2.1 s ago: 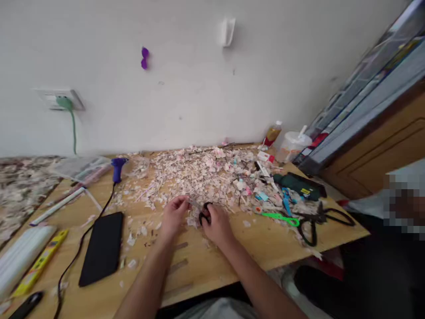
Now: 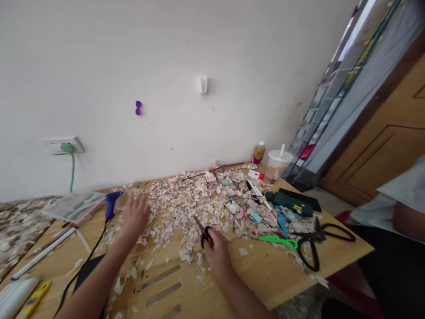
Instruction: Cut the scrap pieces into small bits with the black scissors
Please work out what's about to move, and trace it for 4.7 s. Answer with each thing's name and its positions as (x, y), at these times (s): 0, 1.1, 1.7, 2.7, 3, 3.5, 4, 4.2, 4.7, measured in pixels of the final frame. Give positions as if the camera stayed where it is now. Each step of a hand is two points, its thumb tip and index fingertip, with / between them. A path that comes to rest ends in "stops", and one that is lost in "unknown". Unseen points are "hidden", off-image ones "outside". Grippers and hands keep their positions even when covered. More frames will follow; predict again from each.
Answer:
small black-handled scissors: (204, 233) (210, 229) (201, 234) (199, 236) (199, 236) (200, 236) (199, 236) (199, 239) (199, 241)
pale scrap piece: hidden hidden (182, 222) (173, 227) (169, 226) (170, 229) (176, 228) (183, 230) (186, 227)
right hand: (206, 241)/(202, 239) (211, 237)/(210, 228) (205, 242)/(205, 229) (206, 244)/(202, 240) stops

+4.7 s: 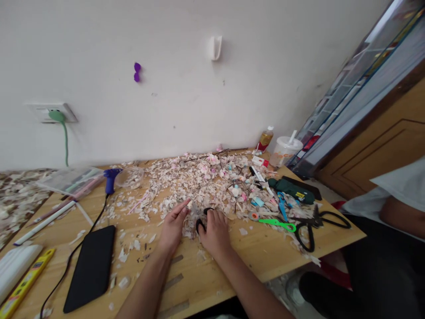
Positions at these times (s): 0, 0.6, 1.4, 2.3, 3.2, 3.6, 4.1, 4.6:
small black-handled scissors: (201, 218) (201, 218) (200, 220) (222, 222) (210, 220) stops
pale scrap piece: (189, 205) (190, 208) (191, 211) (180, 210) (199, 218) stops
left hand: (188, 209)/(188, 201) (190, 212)/(189, 213) (188, 211)/(188, 209) (180, 208)/(180, 204) (197, 215)/(198, 221) (199, 215)/(199, 221) (201, 220)/(201, 215) (198, 215)/(200, 213)
right hand: (202, 223)/(205, 216) (205, 222)/(205, 216) (202, 225)/(202, 222) (214, 220)/(219, 208) (203, 220)/(203, 214) stops

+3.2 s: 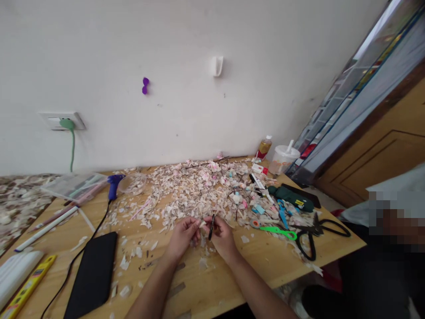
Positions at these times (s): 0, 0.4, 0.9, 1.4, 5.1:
left hand: (200, 221)/(200, 228) (202, 221)/(201, 227) (204, 226)/(204, 222) (201, 221)/(202, 220) (162, 205)/(166, 202)

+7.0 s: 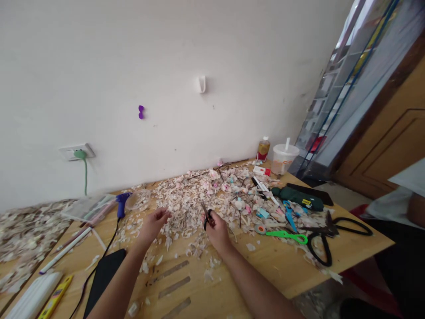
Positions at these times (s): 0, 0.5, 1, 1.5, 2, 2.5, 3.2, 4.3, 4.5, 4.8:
small black-handled scissors: (207, 216) (206, 220) (204, 222) (207, 221) (198, 223) (196, 226) stops
pale scrap piece: (168, 215) (197, 225) (195, 221) (202, 224) (185, 225) (184, 223) (180, 221) stops
left hand: (171, 213)/(171, 217) (198, 226)/(201, 226) (191, 224)/(194, 218) (203, 231)/(202, 221) (183, 221)/(184, 221) (182, 221)/(184, 222) (179, 221)/(179, 217) stops
right hand: (203, 218)/(203, 217) (201, 221)/(202, 217) (200, 224)/(199, 218) (202, 222)/(202, 217) (202, 226)/(199, 224) (199, 231)/(199, 229) stops

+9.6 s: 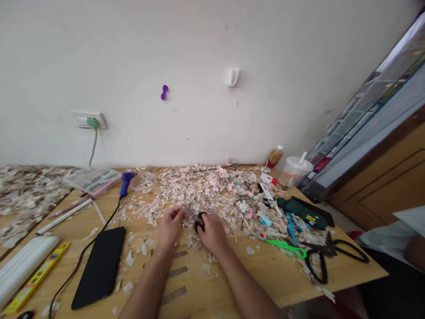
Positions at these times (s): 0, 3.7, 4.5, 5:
small black-handled scissors: (197, 220) hidden hidden (213, 215)
pale pink scrap piece: hidden hidden (202, 209) (191, 216)
left hand: (185, 210)/(184, 207) (203, 196)/(205, 184) (205, 202)/(204, 205) (191, 219)/(190, 218)

